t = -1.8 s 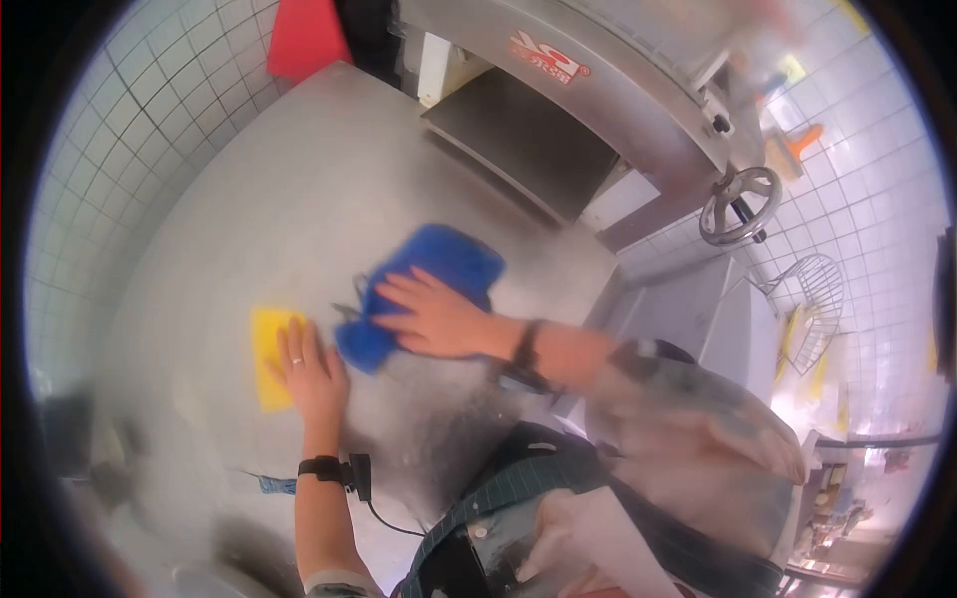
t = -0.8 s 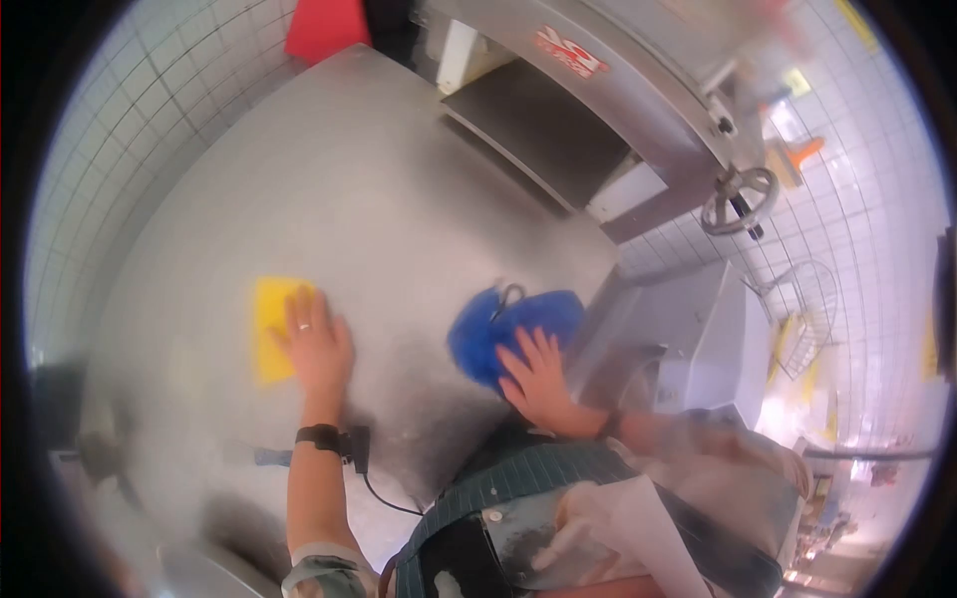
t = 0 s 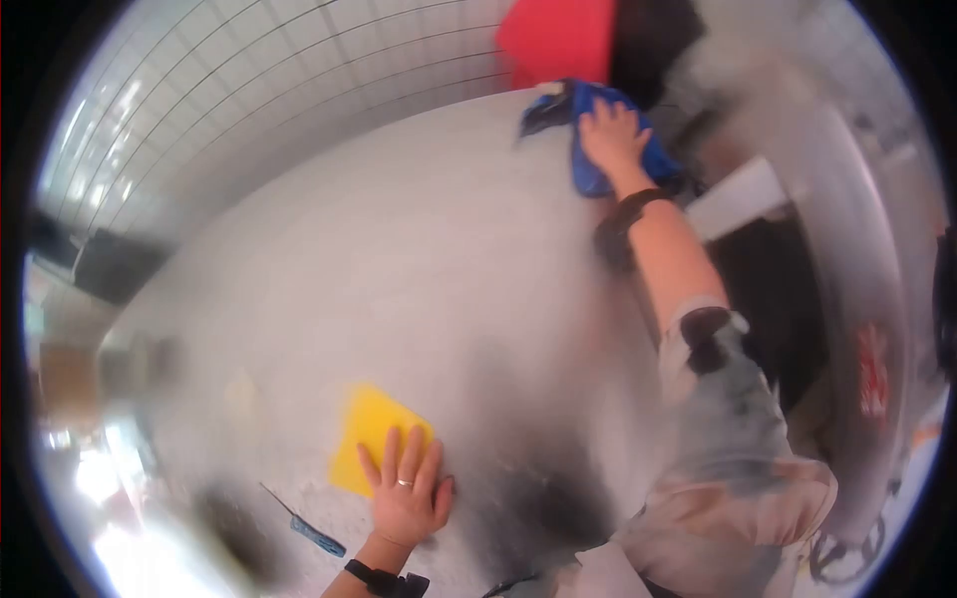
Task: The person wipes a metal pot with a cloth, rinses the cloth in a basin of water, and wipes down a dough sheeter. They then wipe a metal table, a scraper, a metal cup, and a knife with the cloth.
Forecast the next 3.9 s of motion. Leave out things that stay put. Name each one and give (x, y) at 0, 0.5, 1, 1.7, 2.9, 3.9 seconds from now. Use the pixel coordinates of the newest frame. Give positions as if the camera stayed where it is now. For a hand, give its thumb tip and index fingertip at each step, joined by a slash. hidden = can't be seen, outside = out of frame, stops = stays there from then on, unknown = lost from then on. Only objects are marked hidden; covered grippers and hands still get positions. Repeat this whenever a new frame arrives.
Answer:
blue cloth: (598, 135) (449, 160) (569, 401) (499, 168) (513, 195) (624, 156)
right hand: (586, 118)/(599, 101) (402, 197)/(399, 170) (552, 457)/(528, 435) (463, 185)/(460, 151) (470, 209)/(462, 184) (597, 153)/(594, 134)

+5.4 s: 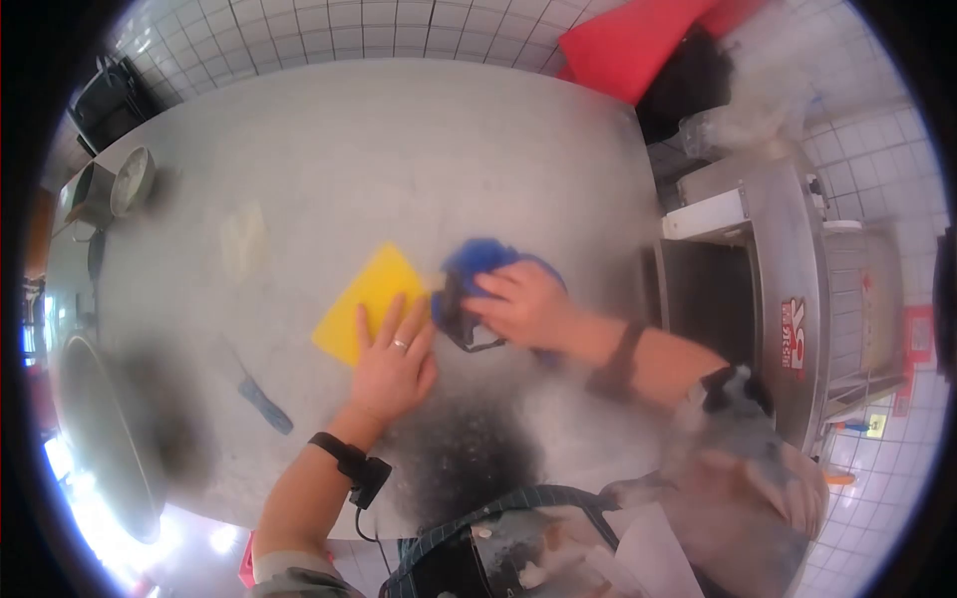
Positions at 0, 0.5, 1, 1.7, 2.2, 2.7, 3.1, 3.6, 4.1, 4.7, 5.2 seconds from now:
blue cloth: (493, 287) (486, 147) (445, 278) (403, 131) (554, 428) (412, 498) (519, 483) (653, 443) (511, 512) (531, 491) (483, 504)
yellow plastic scraper: (372, 305) (372, 308) (343, 318) (338, 329) (350, 384) (347, 420) (347, 420) (345, 414) (359, 440) (374, 437) (461, 538)
left hand: (425, 357)/(432, 319) (425, 359)/(431, 320) (394, 370)/(391, 347) (374, 372)/(378, 344) (377, 417)/(385, 402) (326, 516)/(330, 504) (337, 511)/(337, 498) (350, 457)/(334, 426) (367, 473)/(349, 448) (346, 447)/(343, 434) (438, 540)/(428, 524)
right hand: (492, 294)/(480, 282) (470, 158)/(471, 151) (440, 305)/(425, 290) (383, 141)/(378, 126) (547, 452)/(541, 437) (387, 520)/(381, 504) (508, 501)/(503, 486) (637, 447)/(648, 432) (501, 529)/(494, 522) (526, 486)/(526, 477) (506, 475)/(501, 451)

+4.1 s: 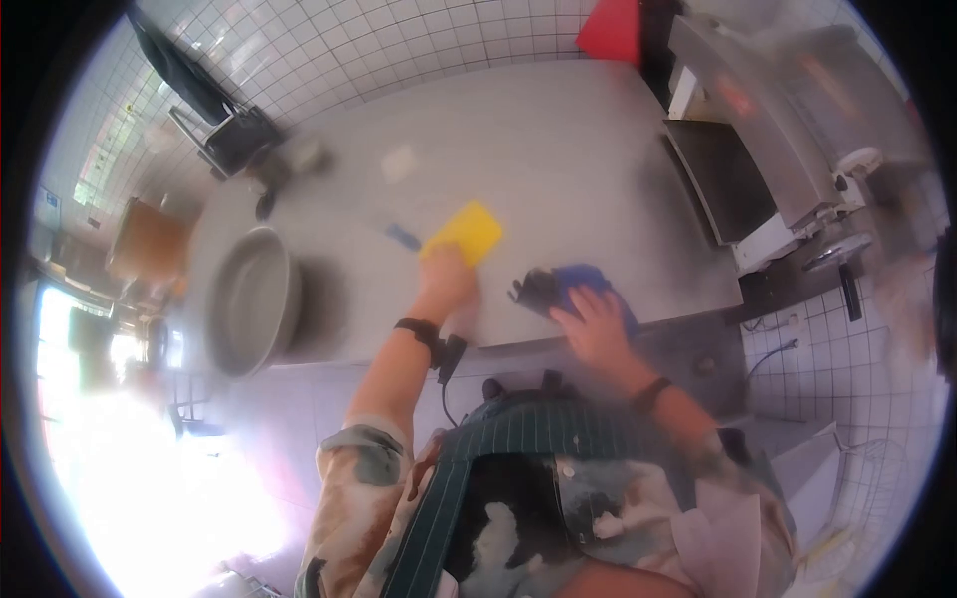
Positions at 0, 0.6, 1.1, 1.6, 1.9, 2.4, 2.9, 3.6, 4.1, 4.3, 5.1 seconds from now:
blue cloth: (579, 296) (591, 270) (545, 258) (571, 302) (581, 303) (571, 230) (502, 191) (506, 190) (502, 186) (510, 174) (659, 217)
yellow plastic scraper: (462, 238) (472, 232) (525, 281) (523, 236) (506, 222) (482, 274) (455, 310) stops
metal cup with utensils: (269, 167) (269, 167) (269, 167) (269, 167) (269, 167) (269, 167) (261, 167) (267, 167) (255, 163) (294, 137) (626, 176)
left hand: (465, 269)/(455, 253) (452, 233)/(452, 239) (505, 269)/(502, 276) (492, 227)/(502, 228) (470, 220)/(483, 224) (467, 262)/(461, 265) (274, 176)/(271, 177) (260, 164)/(265, 170) (245, 174)/(251, 178) (272, 150)/(275, 156) (605, 188)/(605, 205)
right hand: (575, 326)/(564, 306) (585, 265)/(580, 248) (547, 205)/(542, 191) (549, 269)/(534, 246) (587, 277)/(553, 251) (557, 249)/(562, 233) (498, 209)/(497, 191) (502, 211)/(500, 194) (495, 208)/(494, 189) (497, 192)/(494, 173) (650, 214)/(662, 199)

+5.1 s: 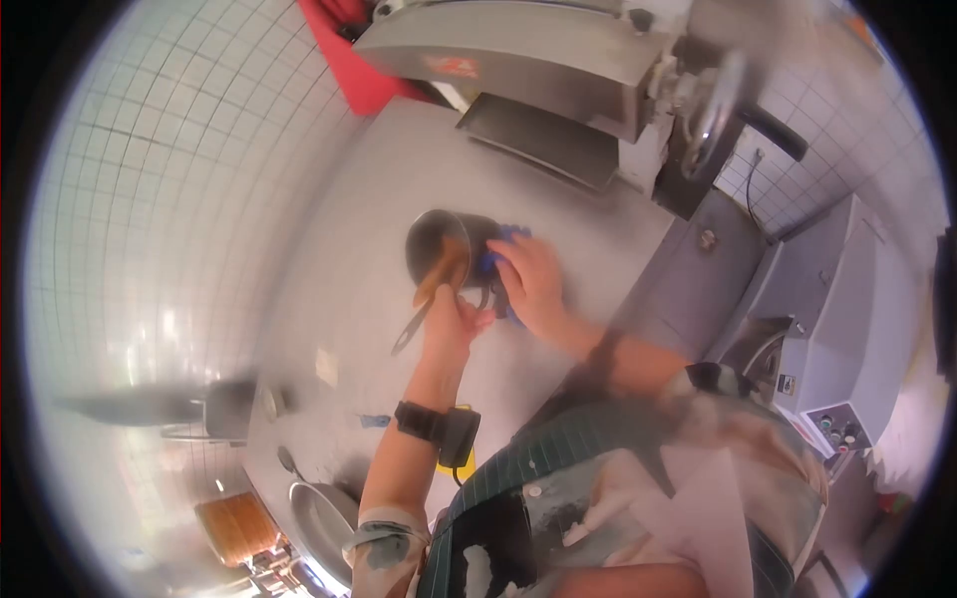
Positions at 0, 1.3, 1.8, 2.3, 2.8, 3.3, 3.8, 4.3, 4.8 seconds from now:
blue cloth: (508, 262) (554, 232) (531, 236) (565, 267) (479, 256) (448, 313) (446, 301) (465, 303) (445, 294)
metal cup with utensils: (453, 250) (488, 247) (471, 156) (479, 98) (497, 101) stops
small metal bowl: (275, 401) (275, 401) (275, 401) (275, 401) (275, 401) (272, 405) (277, 384) (441, 207) (579, 128)
left hand: (446, 283)/(458, 300) (447, 272)/(461, 281) (435, 184)/(447, 196) (473, 116)/(468, 117) (318, 385)/(318, 384) (274, 413)/(286, 409) (284, 387)/(286, 383) (418, 229)/(435, 232) (560, 155)/(564, 161)
right hand: (501, 267)/(494, 246) (553, 187)/(528, 192) (537, 197)/(512, 203) (563, 229)/(551, 227) (484, 277)/(467, 263) (459, 333)/(442, 319) (458, 332)/(439, 320) (461, 338)/(444, 320) (455, 345)/(434, 318)

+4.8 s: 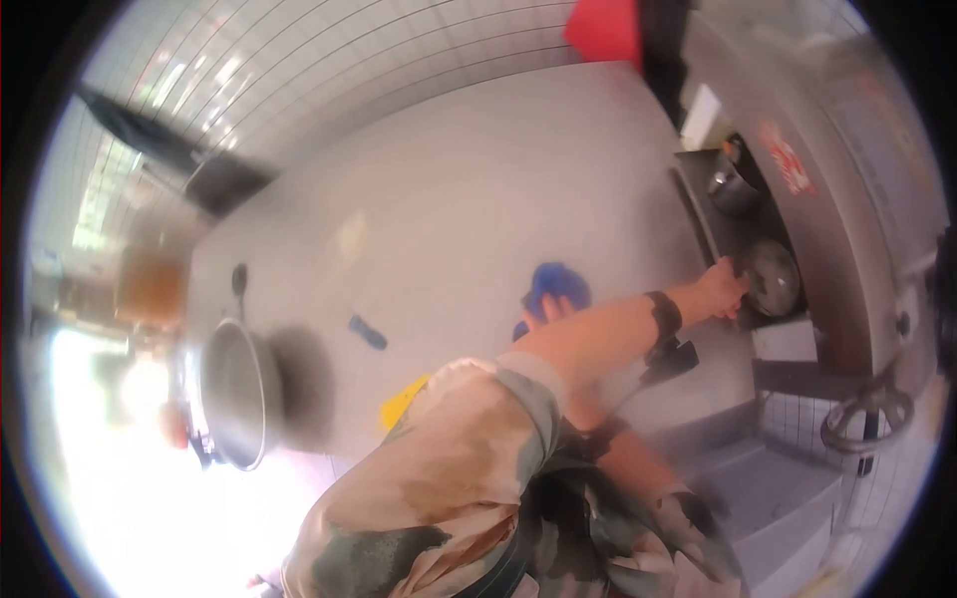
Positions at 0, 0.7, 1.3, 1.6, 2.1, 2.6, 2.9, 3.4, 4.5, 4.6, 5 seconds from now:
blue cloth: (555, 295) (532, 280) (540, 290) (542, 325) (536, 359) (574, 385) (598, 408) (652, 374) (647, 361) (644, 365) (653, 362)
yellow plastic scraper: (405, 404) (405, 404) (424, 394) (442, 375) (451, 339) (537, 350) (600, 309) (756, 282) (773, 278) stops
small translucent white scraper: (351, 238) (351, 238) (351, 238) (351, 238) (351, 238) (351, 238) (351, 238) (351, 238) (356, 235) (354, 236) (631, 224)
left hand: (741, 281)/(735, 285) (367, 326)/(352, 330) (412, 419)/(382, 382) (438, 399)/(405, 365) (437, 335)/(451, 344) (508, 351)/(519, 345) (571, 287)/(579, 288) (743, 288)/(753, 258) (364, 254)/(362, 251) (370, 250)/(368, 248) (607, 244)/(609, 236)
right hand: (523, 347)/(527, 307) (521, 295)/(512, 275) (523, 301)/(516, 280) (521, 338)/(516, 317) (528, 367)/(521, 345) (590, 329)/(591, 298) (618, 364)/(612, 336) (634, 396)/(634, 373) (634, 381)/(645, 353) stops

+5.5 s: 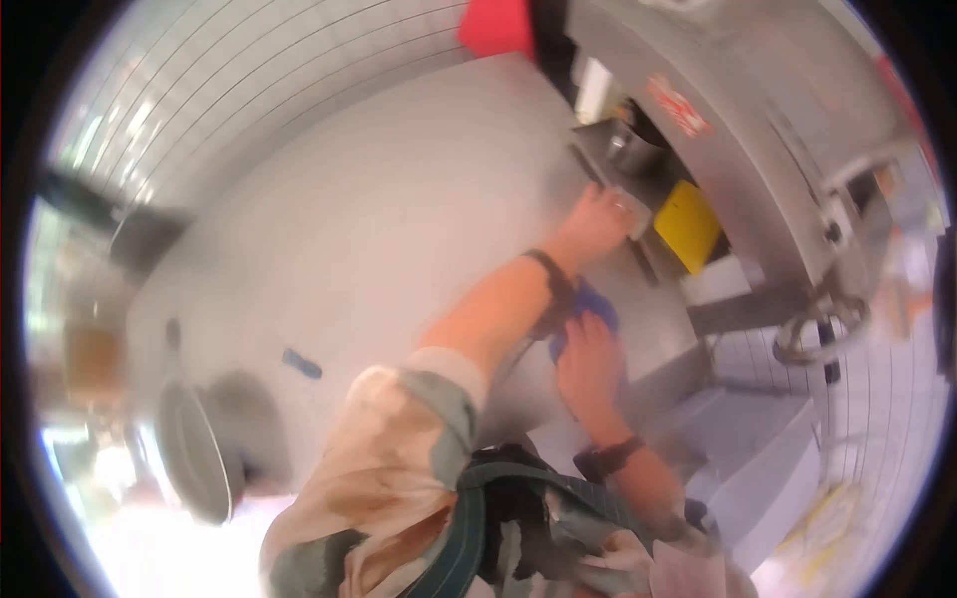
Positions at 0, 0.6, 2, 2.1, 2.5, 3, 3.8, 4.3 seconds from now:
blue cloth: (585, 318) (546, 287) (312, 146) (294, 164) (260, 375) (274, 400) (270, 171) (315, 404)
small translucent white scraper: (631, 214) (606, 222) hidden hidden hidden hidden hidden hidden
blue-handled putty knife: (295, 359) (275, 366) (264, 454) (261, 449) (247, 449) (248, 450) (258, 449) (250, 446)
left hand: (613, 226)/(627, 211) (336, 357)/(329, 343) (271, 474)/(263, 465) (269, 468)/(262, 459) (269, 466)/(257, 455) stops
right hand: (567, 353)/(571, 321) (525, 296)/(529, 268) (291, 147)/(291, 136) (277, 173)/(276, 161) (275, 404)/(260, 390) (290, 419)/(271, 415) (256, 177)/(254, 164) (330, 436)/(311, 418)

